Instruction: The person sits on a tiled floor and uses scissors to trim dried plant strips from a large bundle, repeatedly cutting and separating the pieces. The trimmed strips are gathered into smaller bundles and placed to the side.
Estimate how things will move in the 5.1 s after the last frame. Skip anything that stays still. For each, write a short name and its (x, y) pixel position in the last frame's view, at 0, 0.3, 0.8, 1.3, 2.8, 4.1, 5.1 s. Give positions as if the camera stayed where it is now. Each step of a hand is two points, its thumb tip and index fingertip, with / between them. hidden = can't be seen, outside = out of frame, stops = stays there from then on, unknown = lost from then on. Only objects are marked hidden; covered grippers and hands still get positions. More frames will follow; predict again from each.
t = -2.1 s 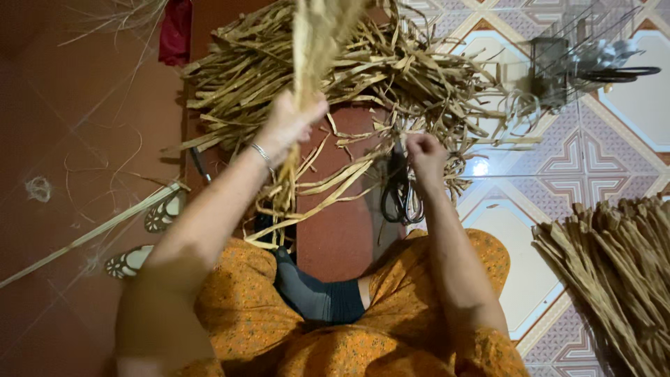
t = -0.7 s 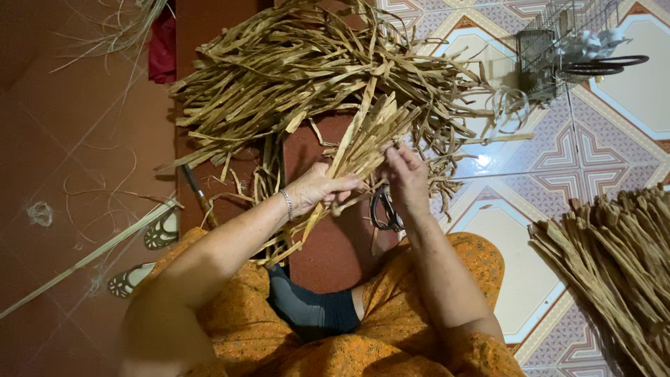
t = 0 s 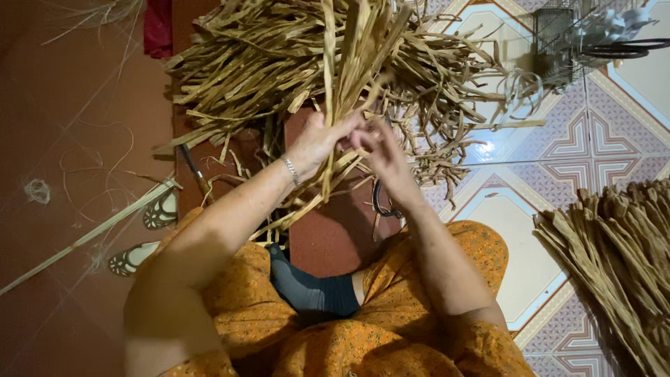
large black scissors: (385, 195) (385, 195) (385, 195) (385, 195) (382, 160) (376, 165) (419, 169)
handful of long dried plant strips: (337, 124) (349, 112) (261, 107) (305, 149) (300, 133) (315, 139) (318, 133)
left hand: (359, 119)/(362, 129) (363, 67)/(372, 76) (207, 57)/(223, 63) (253, 138)/(265, 167) (320, 117)/(317, 125) (341, 132)/(338, 129) (332, 132)/(329, 134)
right hand: (366, 149)/(381, 113) (336, 175)/(333, 154) (383, 156)/(378, 149) (391, 143)/(388, 141) (388, 186)/(395, 168) (375, 183)/(398, 159) (427, 171)/(398, 172)

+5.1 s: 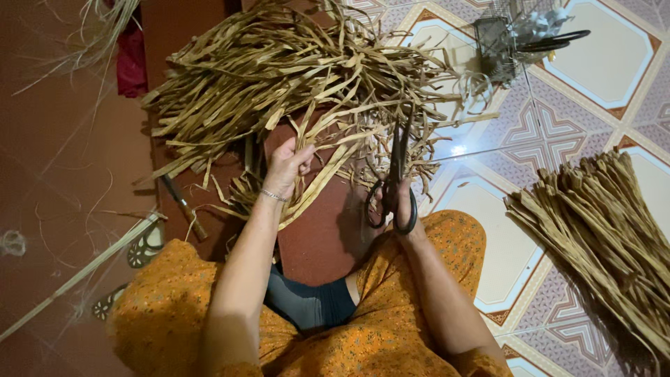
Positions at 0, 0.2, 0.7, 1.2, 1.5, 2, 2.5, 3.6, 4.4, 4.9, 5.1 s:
large black scissors: (395, 178) (396, 171) (408, 178) (384, 185) (392, 188) (365, 175) (390, 175) (391, 176) (413, 177) (388, 175) (378, 174)
handful of long dried plant strips: (299, 149) (299, 148) (293, 148) (289, 152) (286, 154) (278, 172) (279, 170) (316, 165) (307, 165) (278, 166) (276, 165)
left hand: (313, 146)/(311, 149) (312, 149)/(311, 151) (305, 145)/(304, 147) (298, 147)/(300, 146) (292, 150)/(291, 151) (282, 168)/(283, 169) (283, 167)/(283, 166) (328, 169)/(328, 162) (318, 162)/(319, 163) (282, 158)/(290, 165) (275, 156)/(284, 163)
right hand: (409, 176)/(382, 180) (406, 170)/(382, 170) (414, 178)/(393, 177) (393, 182)/(370, 194) (399, 182)/(376, 188) (388, 165)/(352, 171) (407, 165)/(374, 170) (381, 194)/(386, 177) (403, 170)/(399, 181) (380, 173)/(381, 184) (367, 182)/(383, 178)

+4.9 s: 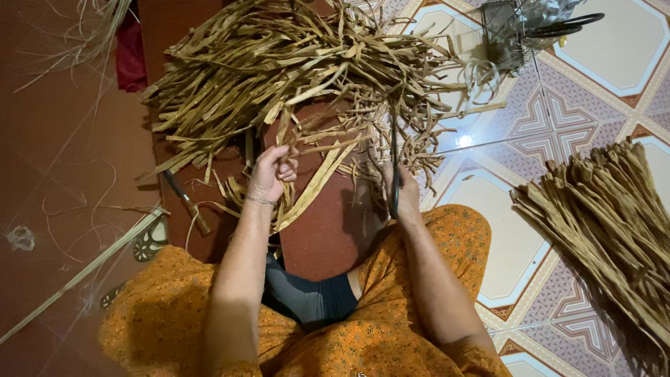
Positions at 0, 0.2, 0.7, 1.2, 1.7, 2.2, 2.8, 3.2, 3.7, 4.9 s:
large black scissors: (395, 168) (385, 166) (377, 164) (379, 161) (379, 161) (379, 161) (379, 161) (379, 161) (381, 159) (356, 170)
handful of long dried plant strips: (283, 155) (281, 154) (319, 153) (351, 183) (457, 172) (636, 277) (645, 296) hidden hidden hidden
few pale dried plant strips: (314, 186) (314, 186) (314, 186) (314, 186) (314, 186) (314, 186) (394, 164) (383, 147) (325, 151) (290, 153)
left hand: (287, 147)/(295, 154) (280, 145)/(289, 153) (330, 155)/(332, 134) (355, 185)/(373, 148) (322, 171)/(326, 134) (333, 176)/(330, 143) (325, 164)/(319, 152) (329, 153)/(327, 143) (330, 155)/(332, 152) (321, 137)/(323, 138)
right hand: (386, 165)/(388, 176) (373, 174)/(389, 170) (372, 184)/(386, 167) (385, 164)/(381, 174) (594, 190)/(582, 191) outside outside (636, 309)/(632, 310) (384, 172)/(399, 160) (356, 176)/(347, 178)

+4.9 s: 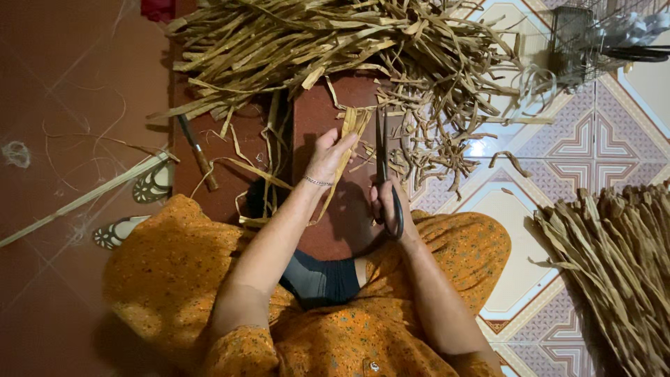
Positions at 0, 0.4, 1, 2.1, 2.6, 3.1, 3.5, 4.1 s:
large black scissors: (383, 176) (380, 176) (391, 179) (376, 181) (416, 168) (421, 158) (420, 157) (408, 157)
large bundle of dried plant strips: (325, 40) (325, 40) (325, 40) (325, 40) (325, 40) (325, 40) (325, 40) (329, 22)
few pale dried plant strips: (341, 152) (345, 156) (347, 159) (347, 166) (362, 175) (355, 179) stops
left hand: (354, 136)/(355, 138) (358, 141)/(357, 144) (361, 145)/(362, 147) (357, 141)/(359, 140) (372, 160)/(373, 153) (342, 116)/(340, 104) (317, 83)/(309, 47) (401, 24)/outside
right hand: (387, 183)/(374, 182) (378, 183)/(370, 182) (389, 180)/(378, 189) (374, 188)/(372, 184) (404, 170)/(408, 176) (413, 168)/(432, 159) (414, 170)/(432, 159) (404, 174)/(422, 158)

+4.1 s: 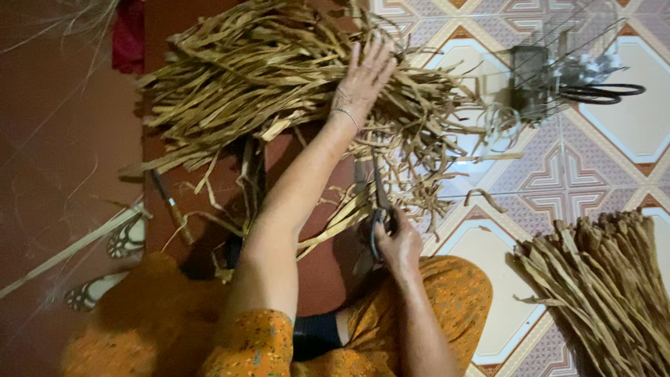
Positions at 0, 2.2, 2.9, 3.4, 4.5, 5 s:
large black scissors: (381, 204) (357, 218) (296, 191) (433, 94) (431, 196) (412, 203)
large bundle of dried plant strips: (298, 75) hidden (332, 76) (443, 47) (280, 119) (281, 122)
right hand: (377, 223)/(394, 206) (355, 234)/(369, 215) (286, 189)/(294, 184) (432, 75)/(427, 79) (423, 201)/(431, 199) (412, 193)/(401, 202)

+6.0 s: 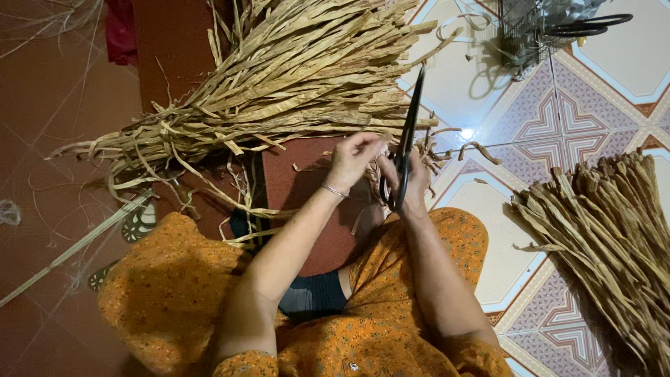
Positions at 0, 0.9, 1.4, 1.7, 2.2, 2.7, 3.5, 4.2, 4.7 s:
large black scissors: (403, 152) (372, 174) (370, 171) (372, 170) (410, 168) (388, 170) (378, 169) (422, 166) (399, 165)
few pale dried plant strips: (356, 165) (342, 182) stops
left hand: (379, 142)/(379, 139) (359, 128)/(358, 128) (360, 129)/(359, 133) (367, 135)/(364, 144) (361, 129)/(363, 129) (360, 117)/(355, 113) (369, 130)/(373, 133) (356, 136)/(359, 130) (352, 132)/(352, 133)
right hand: (381, 159)/(391, 155) (367, 184)/(371, 177) (364, 180)/(369, 179) (369, 175)/(368, 179) (411, 162)/(394, 167) (387, 167)/(375, 176) (377, 173)/(372, 179) (433, 159)/(407, 157) (398, 162)/(387, 174)

